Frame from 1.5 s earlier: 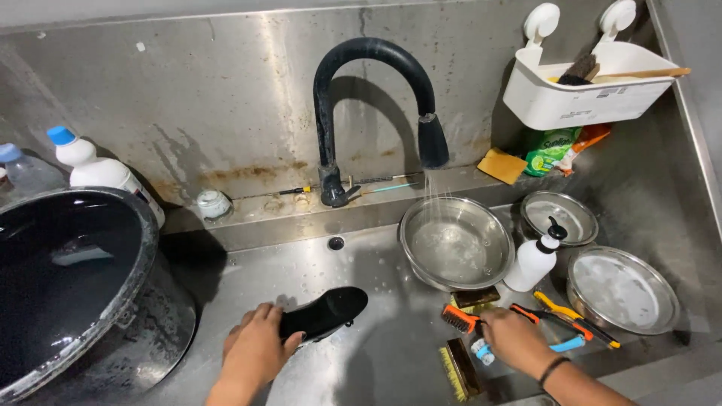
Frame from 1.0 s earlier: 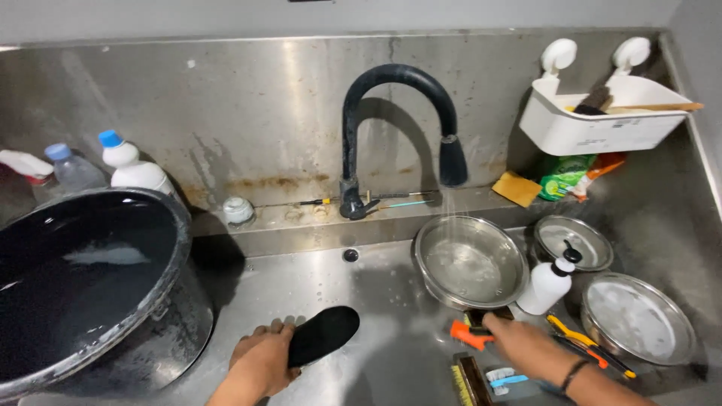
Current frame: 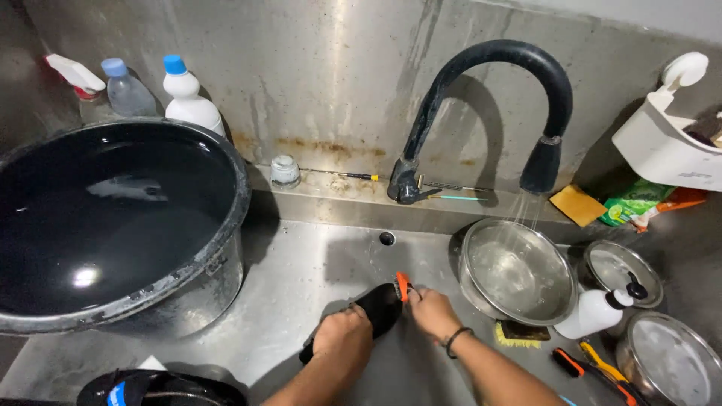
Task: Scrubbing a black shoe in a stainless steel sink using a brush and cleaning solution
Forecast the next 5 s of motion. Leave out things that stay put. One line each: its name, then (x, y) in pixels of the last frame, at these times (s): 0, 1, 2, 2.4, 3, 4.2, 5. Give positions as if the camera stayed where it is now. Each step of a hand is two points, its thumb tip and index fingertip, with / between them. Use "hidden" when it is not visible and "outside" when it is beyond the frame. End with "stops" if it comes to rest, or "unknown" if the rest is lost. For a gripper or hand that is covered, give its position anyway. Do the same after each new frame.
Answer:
black shoe with blue label: (367, 316) (363, 312) (374, 318) (377, 320) (380, 323) (385, 311) (382, 316)
orange-handled scrub brush: (411, 292) (390, 314) (421, 308) (411, 321) (406, 317) (413, 327) (395, 330)
left hand: (356, 329)/(354, 315) (356, 335)/(354, 323) (366, 337)/(355, 329) (364, 334)/(360, 326) (375, 346)/(366, 329) (385, 346)/(366, 323) (384, 345)/(363, 323)
right hand: (409, 298)/(413, 318) (393, 313)/(403, 328) (419, 313)/(421, 330) (417, 318)/(419, 338) (410, 315)/(414, 331) (416, 333)/(423, 348) (403, 326)/(414, 337)

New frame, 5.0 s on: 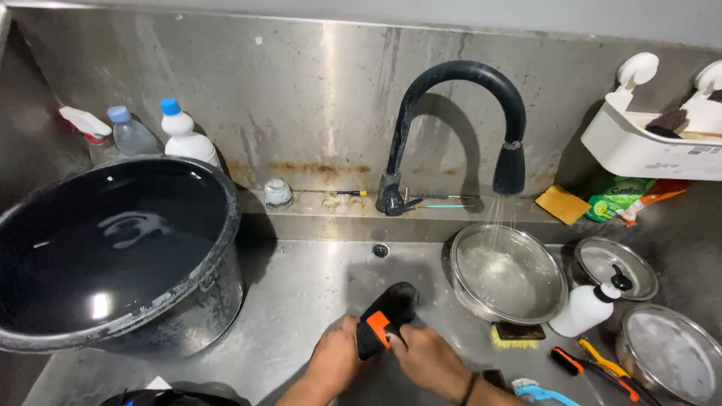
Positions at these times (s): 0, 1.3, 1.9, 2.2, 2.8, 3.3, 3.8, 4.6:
black shoe with blue label: (376, 321) (374, 347) (350, 323) (348, 332) (333, 345) (333, 345) (339, 342) (332, 344)
orange-handled scrub brush: (390, 335) (427, 317) (503, 282) (403, 308) (371, 319) (377, 313) (394, 306) (391, 301)
left hand: (378, 350)/(358, 331) (334, 338)/(346, 298) (336, 367)/(328, 315) (327, 369)/(327, 333) (321, 376)/(322, 327) (311, 378)/(317, 331) (312, 376)/(318, 333) (305, 367)/(311, 334)
right hand: (398, 331)/(409, 341) (425, 319)/(431, 336) (498, 280)/(515, 290) (408, 307)/(423, 311) (396, 299)/(397, 301) (393, 309)/(391, 318) (402, 308)/(401, 313) (404, 305)/(399, 310)

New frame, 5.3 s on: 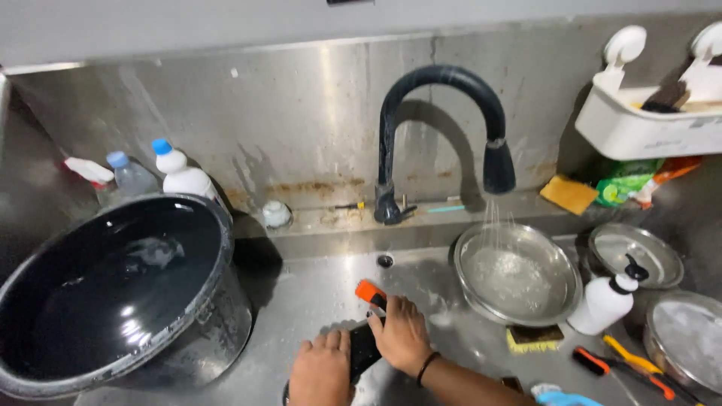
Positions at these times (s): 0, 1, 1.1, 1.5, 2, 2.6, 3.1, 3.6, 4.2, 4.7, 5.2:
black shoe with blue label: (359, 351) (360, 324) (360, 315) (362, 307) (366, 306) (386, 300) (389, 285) (385, 289) (389, 291) (371, 328) (350, 314)
orange-handled scrub brush: (381, 301) (489, 356) (512, 367) stops
white pump bottle: (602, 303) (602, 303) (602, 303) (602, 303) (602, 303) (602, 303) (602, 303) (602, 303) (602, 303) (599, 307) (615, 292)
left hand: (347, 389)/(342, 333) (339, 325)/(340, 316) (325, 307)/(324, 309) (327, 304)/(325, 304) (335, 300)/(339, 303) (380, 259)/(381, 273) (381, 231)/(378, 248) (367, 232)/(387, 256) (380, 241)/(390, 259) (346, 347)/(350, 315) (316, 339)/(343, 327)
right hand: (372, 312)/(389, 308) (507, 379)/(486, 379) outside unknown

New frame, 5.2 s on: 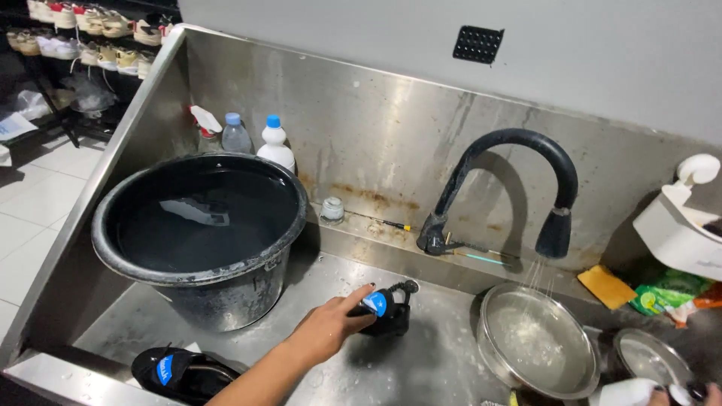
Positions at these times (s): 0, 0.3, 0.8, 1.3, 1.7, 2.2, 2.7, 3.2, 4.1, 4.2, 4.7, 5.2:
black shoe with blue label: (381, 312) (398, 324) (403, 321) (391, 319) (380, 325) (381, 322) (412, 306) (414, 321) (364, 351) (358, 358) (356, 370) (364, 360)
white pump bottle: (632, 394) (561, 396) (419, 387) (420, 380) (430, 383) (429, 375) (447, 372) (438, 380) (470, 384) (530, 372) (628, 395) (613, 399)
left hand: (346, 322)/(371, 322) (361, 332)/(383, 326) (389, 343)/(395, 307) (370, 338)/(373, 297) (338, 336)/(353, 306) (392, 345)/(395, 294) (415, 328)/(445, 297) (400, 327)/(415, 299) (322, 337)/(337, 300) (314, 346)/(333, 318) (333, 362)/(335, 352) (353, 355)/(345, 368)
right hand: (652, 373)/(700, 360) (589, 367)/(626, 341) (414, 347)/(414, 311) (421, 344)/(430, 315) (436, 345)/(440, 323) (437, 339)/(444, 315) (457, 338)/(462, 314) (442, 350)/(450, 316) (490, 349)/(506, 319) (570, 368)/(608, 335) (660, 384)/(699, 375) outside

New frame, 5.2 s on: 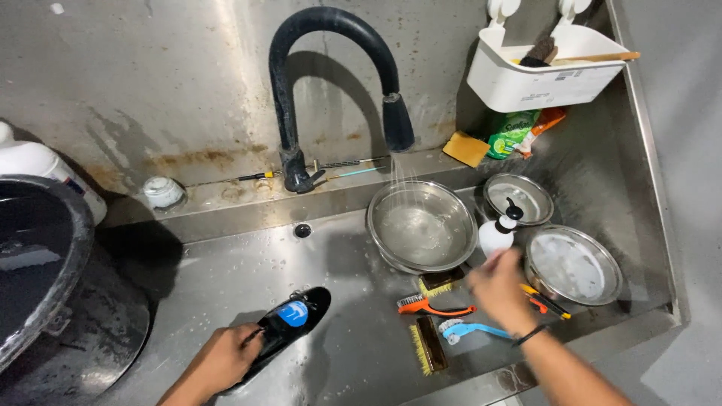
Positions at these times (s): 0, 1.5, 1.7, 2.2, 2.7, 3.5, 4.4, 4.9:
black shoe with blue label: (276, 330) (277, 323) (285, 327) (284, 324) (286, 309) (289, 315) (275, 331) (275, 330)
wooden brush with yellow bristles: (441, 281) (278, 318) (308, 254) (281, 288) (279, 362) (290, 305) (320, 248) (290, 281)
left hand: (261, 334)/(260, 348) (259, 307)/(267, 320) (259, 309)/(273, 317) (260, 307)/(278, 311) (260, 312)/(279, 312) (270, 310)/(283, 313) (249, 316)/(259, 327) (249, 316)/(261, 326)
right hand: (476, 277)/(491, 265) (288, 361)/(268, 321) (305, 278)/(308, 239) (281, 311)/(267, 294) (290, 395)/(268, 371) (291, 328)/(285, 299) (313, 268)/(314, 246) (296, 312)/(293, 256)

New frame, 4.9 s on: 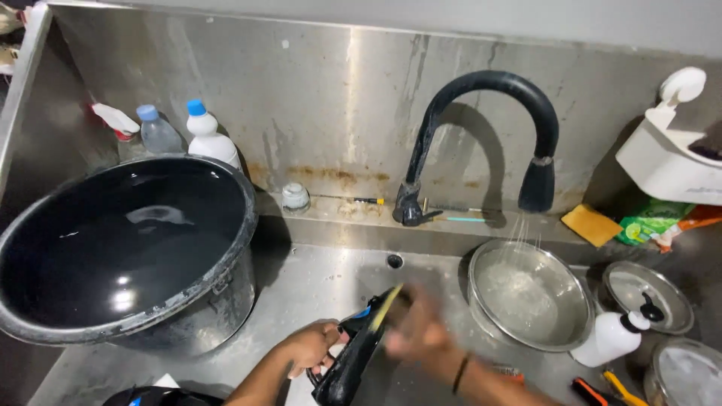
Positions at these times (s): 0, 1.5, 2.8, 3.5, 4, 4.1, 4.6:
black shoe with blue label: (355, 350) (363, 357) (341, 374) (367, 356) (357, 369) stops
wooden brush with yellow bristles: (390, 308) (438, 319) (388, 341) (397, 357) (414, 323) (423, 317) (495, 275)
left hand: (336, 328)/(343, 341) (351, 366)/(351, 369) (361, 385)/(357, 385) (357, 371)/(349, 377) (363, 378)/(356, 380) (363, 375)/(357, 376) (376, 396)/(371, 382)
right hand: (391, 341)/(396, 284) (424, 331)/(433, 308) (378, 361)/(382, 329) (396, 382)/(394, 343) (410, 328)/(411, 321) (414, 331)/(416, 308) (478, 282)/(492, 265)

